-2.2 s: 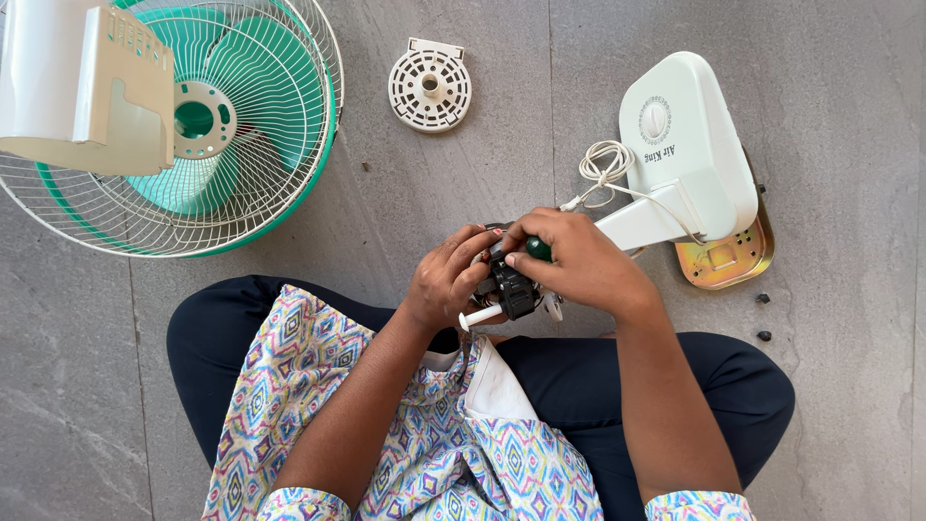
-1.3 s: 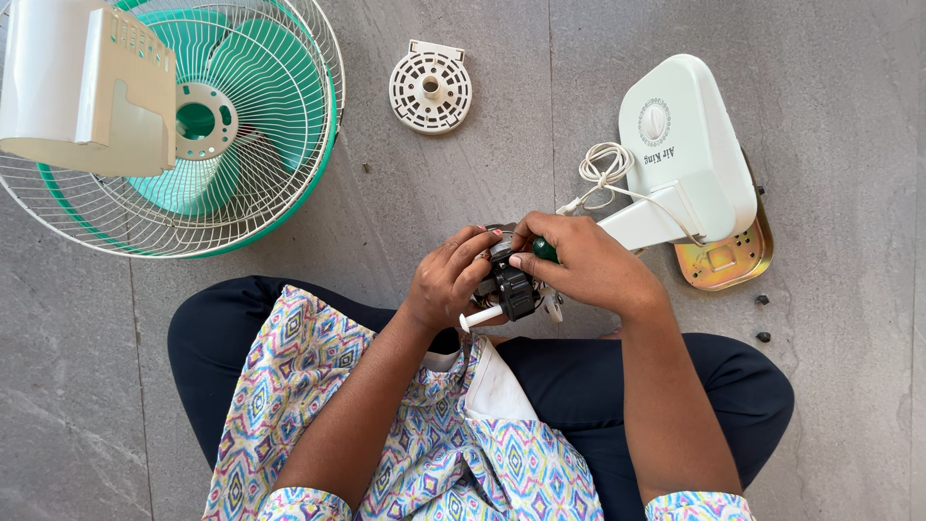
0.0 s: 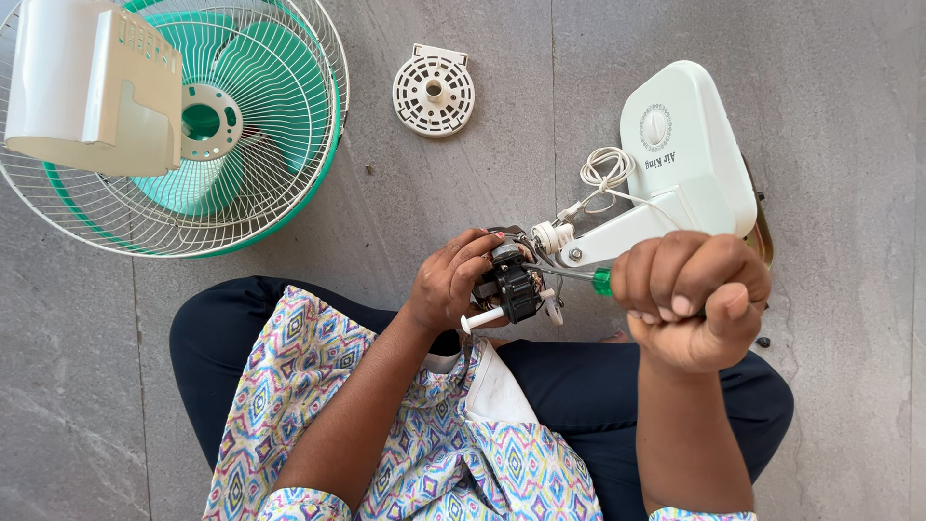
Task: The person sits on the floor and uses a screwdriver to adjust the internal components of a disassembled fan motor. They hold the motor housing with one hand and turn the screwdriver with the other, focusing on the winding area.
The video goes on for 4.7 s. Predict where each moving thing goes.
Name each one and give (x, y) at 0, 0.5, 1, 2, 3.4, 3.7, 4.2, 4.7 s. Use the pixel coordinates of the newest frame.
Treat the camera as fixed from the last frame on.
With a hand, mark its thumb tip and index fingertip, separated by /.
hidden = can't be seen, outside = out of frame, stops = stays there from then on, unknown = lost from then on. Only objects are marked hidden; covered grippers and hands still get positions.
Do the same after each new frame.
green-handled screwdriver: (605, 282) (584, 290) (574, 292) (586, 300) (565, 310) (566, 308) (570, 319) (577, 306)
right hand: (746, 300)/(690, 308) (726, 305)/(663, 324) (699, 319)/(647, 331) (710, 361)/(659, 364) (586, 349)/(579, 339) (546, 327)/(594, 304) (565, 367)/(600, 341) (578, 328)/(620, 318)

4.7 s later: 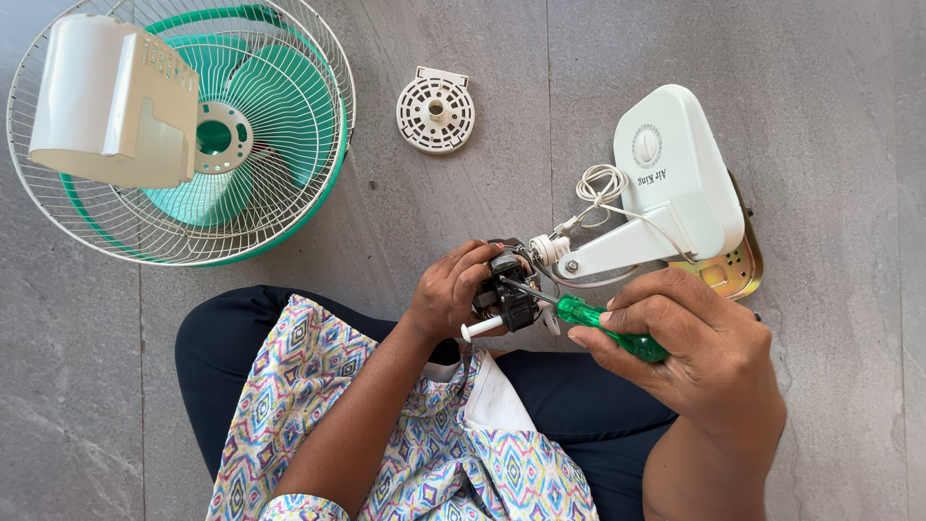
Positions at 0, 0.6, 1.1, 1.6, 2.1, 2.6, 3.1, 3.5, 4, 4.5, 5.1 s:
green-handled screwdriver: (577, 313) (580, 313) (569, 322) (568, 324) (570, 329) (585, 325) (572, 321) (569, 320) (568, 320) (573, 309) (559, 321)
right hand: (579, 333)/(618, 323) (582, 333)/(621, 322) (563, 349)/(604, 344) (569, 335)/(609, 347) (570, 356)/(610, 351) (585, 349)/(626, 354) (570, 341)/(609, 346) (567, 340)/(607, 345) (598, 375)/(587, 357) (601, 360)/(584, 321) (594, 388)/(585, 359)

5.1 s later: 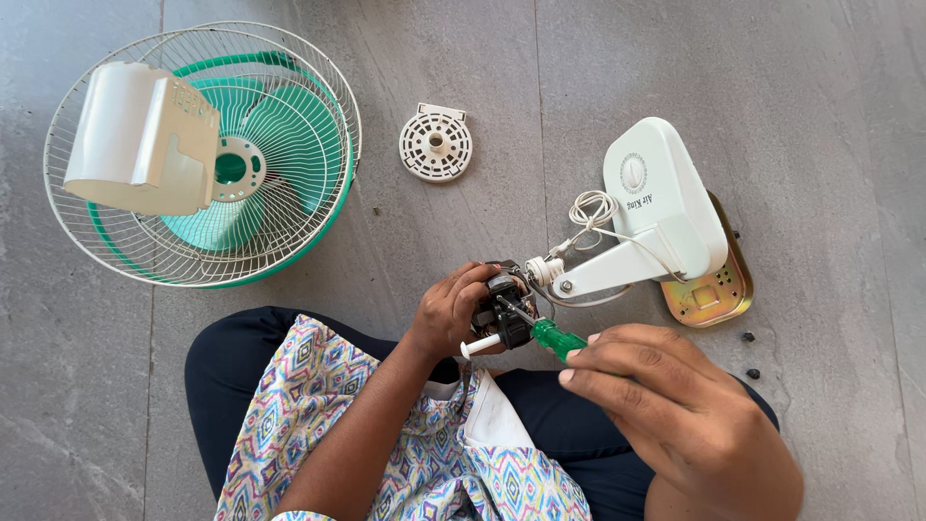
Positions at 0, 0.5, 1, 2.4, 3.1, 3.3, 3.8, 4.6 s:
green-handled screwdriver: (551, 336) (549, 330) (554, 318) (560, 325) (565, 317) (567, 323) (560, 329) (555, 332)
right hand: (586, 400)/(576, 371) (566, 381)/(564, 353) (560, 365)/(578, 348) (582, 367)/(591, 330) (604, 363)/(580, 328) (610, 373)/(588, 342) (582, 367)/(598, 332) (584, 385)/(586, 361)

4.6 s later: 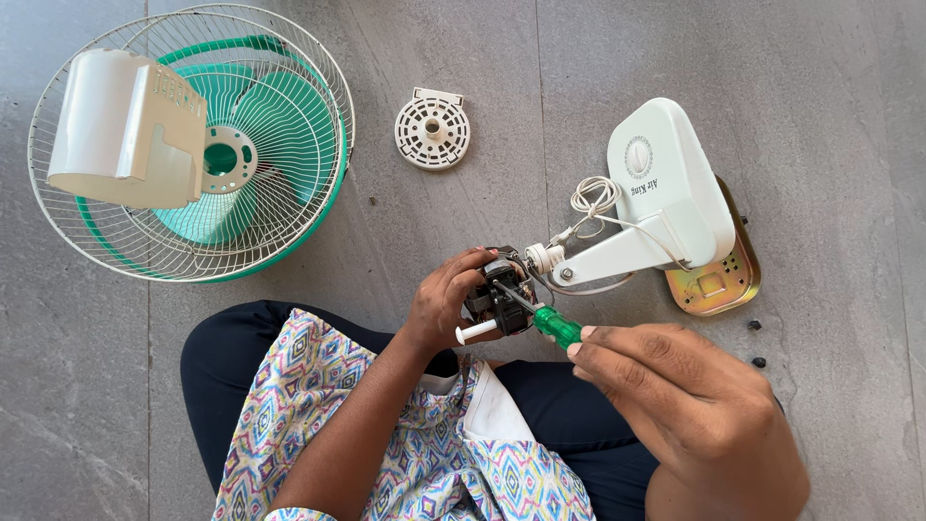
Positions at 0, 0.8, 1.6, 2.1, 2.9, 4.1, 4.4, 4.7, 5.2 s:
right hand: (584, 378)/(585, 354) (611, 378)/(594, 344) (596, 388)/(623, 359) (601, 398)/(594, 373) (618, 394)/(593, 366) (575, 387)/(562, 357) (538, 404)/(572, 391) (557, 398)/(564, 384) (581, 378)/(559, 355)

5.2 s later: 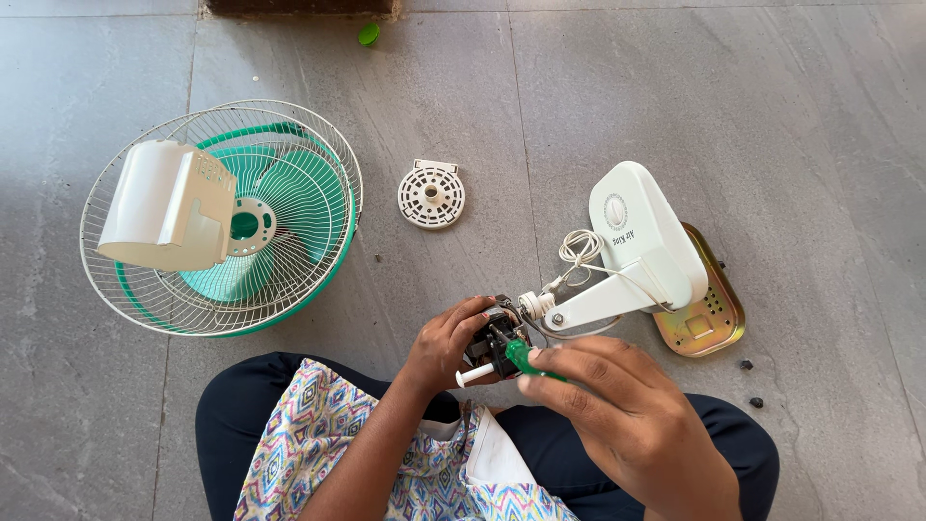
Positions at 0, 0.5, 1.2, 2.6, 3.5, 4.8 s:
right hand: (559, 404)/(534, 380) (542, 400)/(527, 375) (558, 400)/(539, 374) (565, 386)/(545, 356) (564, 388)/(552, 366) (545, 400)/(552, 373)

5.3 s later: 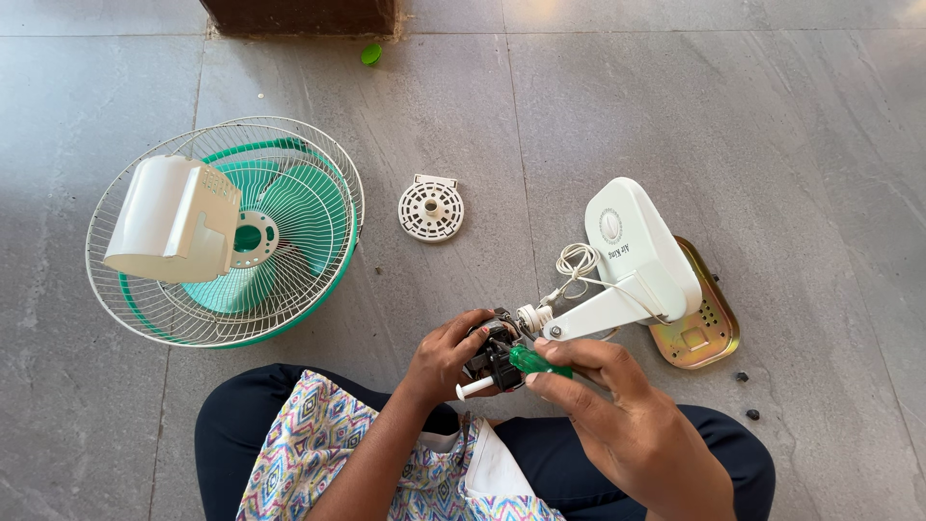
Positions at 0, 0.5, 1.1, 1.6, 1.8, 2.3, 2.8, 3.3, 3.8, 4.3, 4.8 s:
right hand: (552, 408)/(534, 382) (554, 407)/(537, 381) (530, 411)/(542, 385) (559, 402)/(546, 382) (565, 399)/(546, 380) (554, 403)/(550, 387) (542, 408)/(539, 376) (557, 402)/(551, 385) (538, 411)/(548, 387) (556, 390)/(549, 375) (572, 389)/(556, 369)

